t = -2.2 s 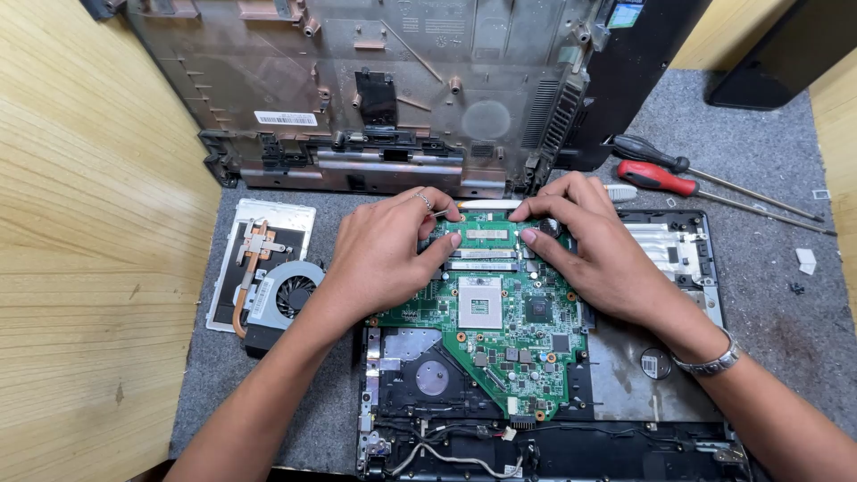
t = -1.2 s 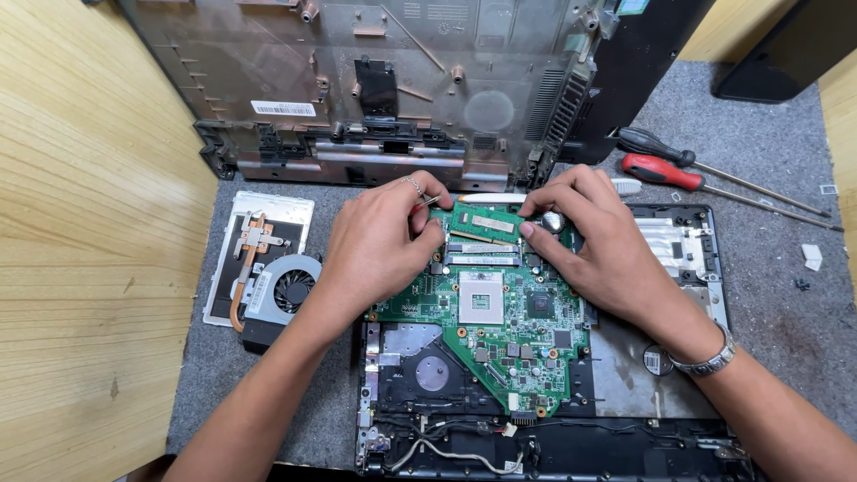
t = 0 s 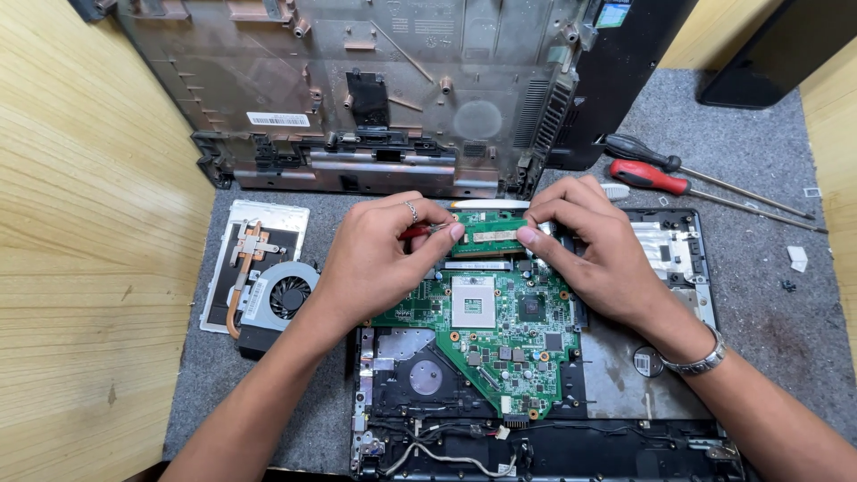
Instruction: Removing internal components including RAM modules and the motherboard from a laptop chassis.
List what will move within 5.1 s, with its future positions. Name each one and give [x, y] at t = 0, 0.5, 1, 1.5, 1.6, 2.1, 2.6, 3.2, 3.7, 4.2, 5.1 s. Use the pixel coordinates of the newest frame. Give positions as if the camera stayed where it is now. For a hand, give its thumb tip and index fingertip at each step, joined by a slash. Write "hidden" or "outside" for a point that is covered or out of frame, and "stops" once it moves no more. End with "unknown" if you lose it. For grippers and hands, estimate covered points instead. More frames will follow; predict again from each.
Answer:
green RAM module: [490, 237] [535, 196] [404, 249] [240, 246] [240, 247] [245, 235] stops
left hand: [457, 228]/[452, 233] [494, 313]/[469, 304] [507, 357]/[498, 344] [506, 357]/[499, 342] [504, 357]/[500, 344] [506, 354]/[502, 342] [444, 280]/[453, 264] [358, 220]/[372, 224] [361, 216]/[370, 228] [364, 222]/[373, 231] [400, 221]/[335, 244]
right hand: [521, 234]/[524, 231] [570, 204]/[566, 208] [431, 238]/[445, 256] [246, 226]/[271, 236] [241, 225]/[269, 235] [250, 209]/[268, 210] [491, 265]/[476, 235] [502, 258]/[475, 241] stops

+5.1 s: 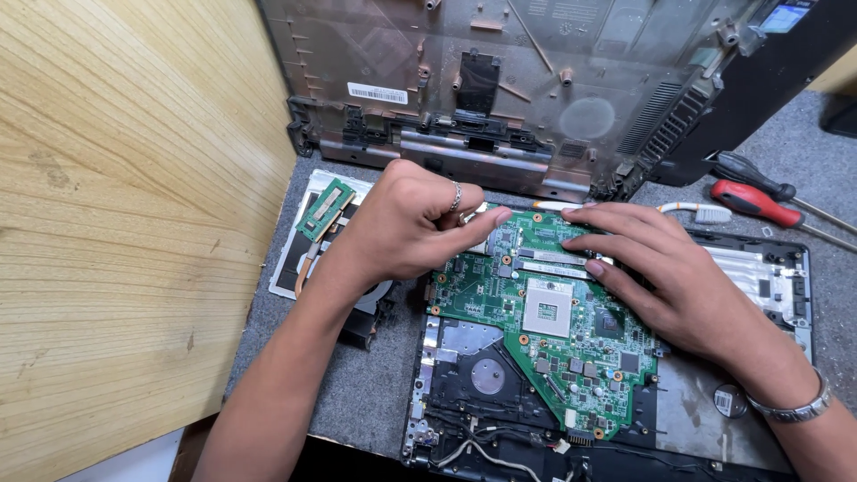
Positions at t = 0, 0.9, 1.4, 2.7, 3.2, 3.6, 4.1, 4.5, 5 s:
left hand: [504, 216]/[433, 229] [490, 211]/[486, 213] [486, 202]/[490, 210] [503, 234]/[482, 207] [498, 224]/[498, 194] [495, 206]/[438, 214] [509, 216]/[447, 228] [515, 220]/[461, 225] [489, 218]/[458, 218]
right hand: [596, 269]/[567, 246] [465, 239]/[456, 245] [470, 233]/[466, 242] [478, 236]/[461, 220] [481, 234]/[475, 234] [478, 262]/[492, 224] [472, 259]/[482, 223] [482, 245]/[488, 225] [471, 249]/[468, 227]

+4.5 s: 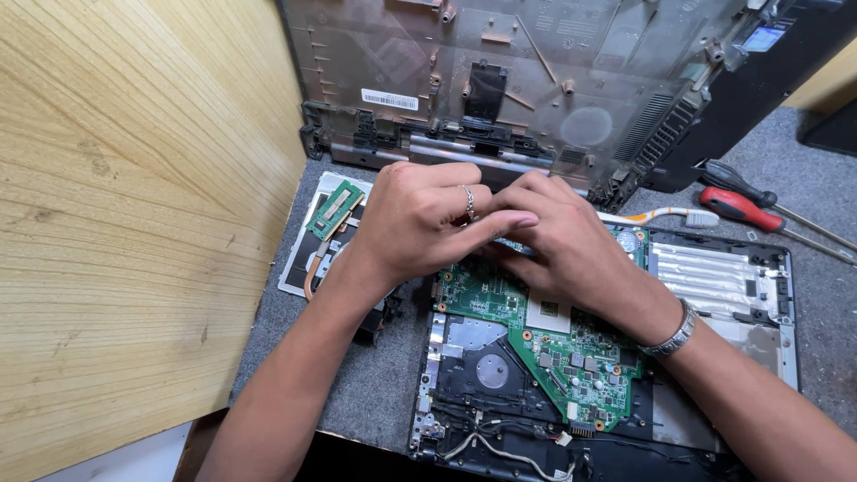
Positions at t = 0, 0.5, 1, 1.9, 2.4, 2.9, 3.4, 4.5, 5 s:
left hand: [523, 216]/[472, 222] [500, 214]/[470, 214] [516, 206]/[451, 218] [512, 205]/[448, 222] [512, 205]/[448, 222] [511, 205]/[448, 219] [513, 205]/[446, 219] [508, 199]/[444, 215] [509, 199]/[441, 214]
right hand: [488, 243]/[494, 225] [479, 247]/[476, 225] [481, 254]/[488, 226] [484, 248]/[492, 230] [483, 252]/[489, 243] [483, 252]/[485, 222] [483, 248]/[488, 223] [485, 251]/[495, 235] [484, 250]/[496, 236]

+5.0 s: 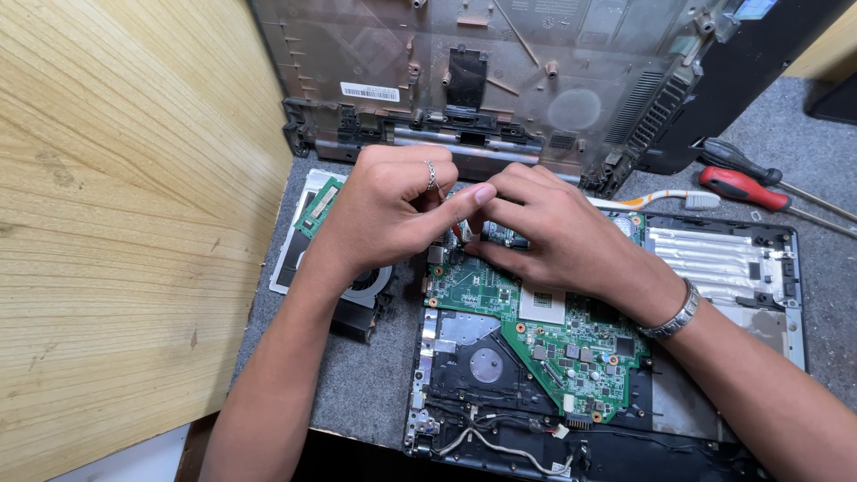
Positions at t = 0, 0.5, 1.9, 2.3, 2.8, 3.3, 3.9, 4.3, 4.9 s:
small wireless card with white label: [466, 229] [466, 229] [466, 229] [466, 229] [466, 229] [464, 231] [457, 231] [471, 222] [567, 233]
thin red precision screwdriver: [441, 197] [439, 191] [439, 193] [448, 206] [446, 210] [435, 199] [435, 201] [415, 175] [390, 158]
left hand: [488, 191]/[420, 209] [484, 182]/[417, 205] [484, 187]/[421, 205] [484, 185]/[418, 206] [484, 184]/[418, 205] [459, 152]/[402, 196] [460, 151]/[401, 194] [423, 117]/[373, 178] [380, 90]/[332, 160]
right hand: [471, 243]/[483, 228] [469, 246]/[483, 231] [474, 248]/[472, 234] [479, 239]/[477, 239] [480, 242]/[473, 240] [465, 246]/[472, 227] [460, 243]/[477, 234] [467, 234]/[474, 211] [562, 249]/[562, 223]

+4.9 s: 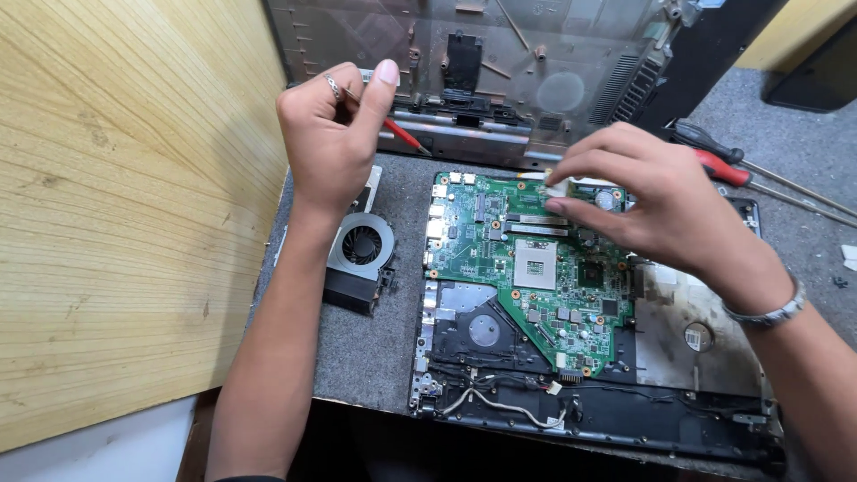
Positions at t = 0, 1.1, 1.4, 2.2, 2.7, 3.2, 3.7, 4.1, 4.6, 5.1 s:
small wireless card with white label: [557, 190] [519, 260] [364, 246] [315, 249] [326, 247] [336, 244] [347, 241] [378, 261] [378, 260] [414, 252]
thin red precision screwdriver: [395, 129] [343, 101] [319, 103] [315, 120] [332, 115] [329, 117] [295, 104] [296, 193] [297, 259] hidden
left hand: [387, 64]/[341, 130] [320, 60]/[327, 74] [290, 51]/[306, 73] [300, 63]/[295, 103] [324, 55]/[309, 103] [324, 57]/[303, 104] [271, 43]/[290, 80] [309, 227]/[304, 237] [311, 259]/[306, 261] [381, 248]/[378, 245]
right hand: [551, 212]/[550, 188] [532, 282]/[529, 266] [371, 264]/[382, 249] [343, 258]/[346, 240] [332, 267]/[345, 236] [326, 250]/[336, 238] [357, 253]/[357, 243] [382, 277]/[392, 258] [382, 275]/[392, 259] [420, 269]/[426, 246]

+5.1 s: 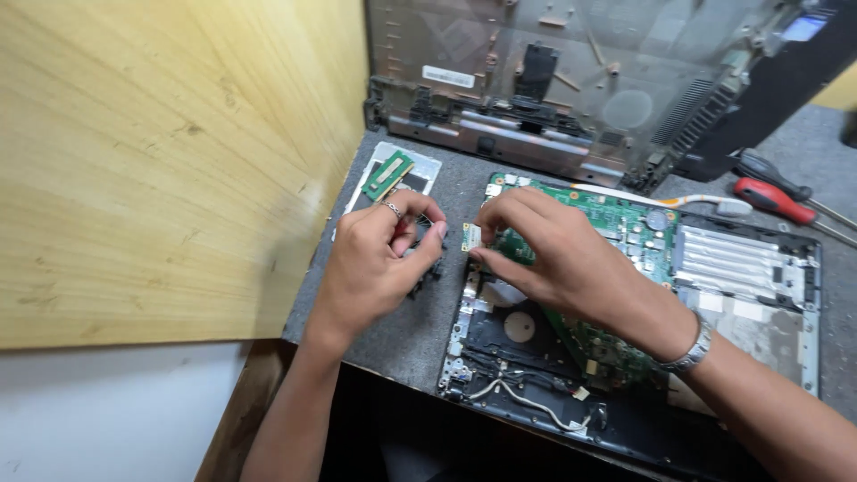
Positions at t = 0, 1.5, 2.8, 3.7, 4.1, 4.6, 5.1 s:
small wireless card with white label: [471, 237] [674, 275] outside outside stops
left hand: [442, 229]/[439, 226] [657, 274]/[672, 279] [633, 251]/[639, 243] [631, 257]/[634, 249] [628, 254]/[635, 248] stops
right hand: [474, 254]/[483, 233] [671, 289]/[715, 296] outside outside outside outside outside

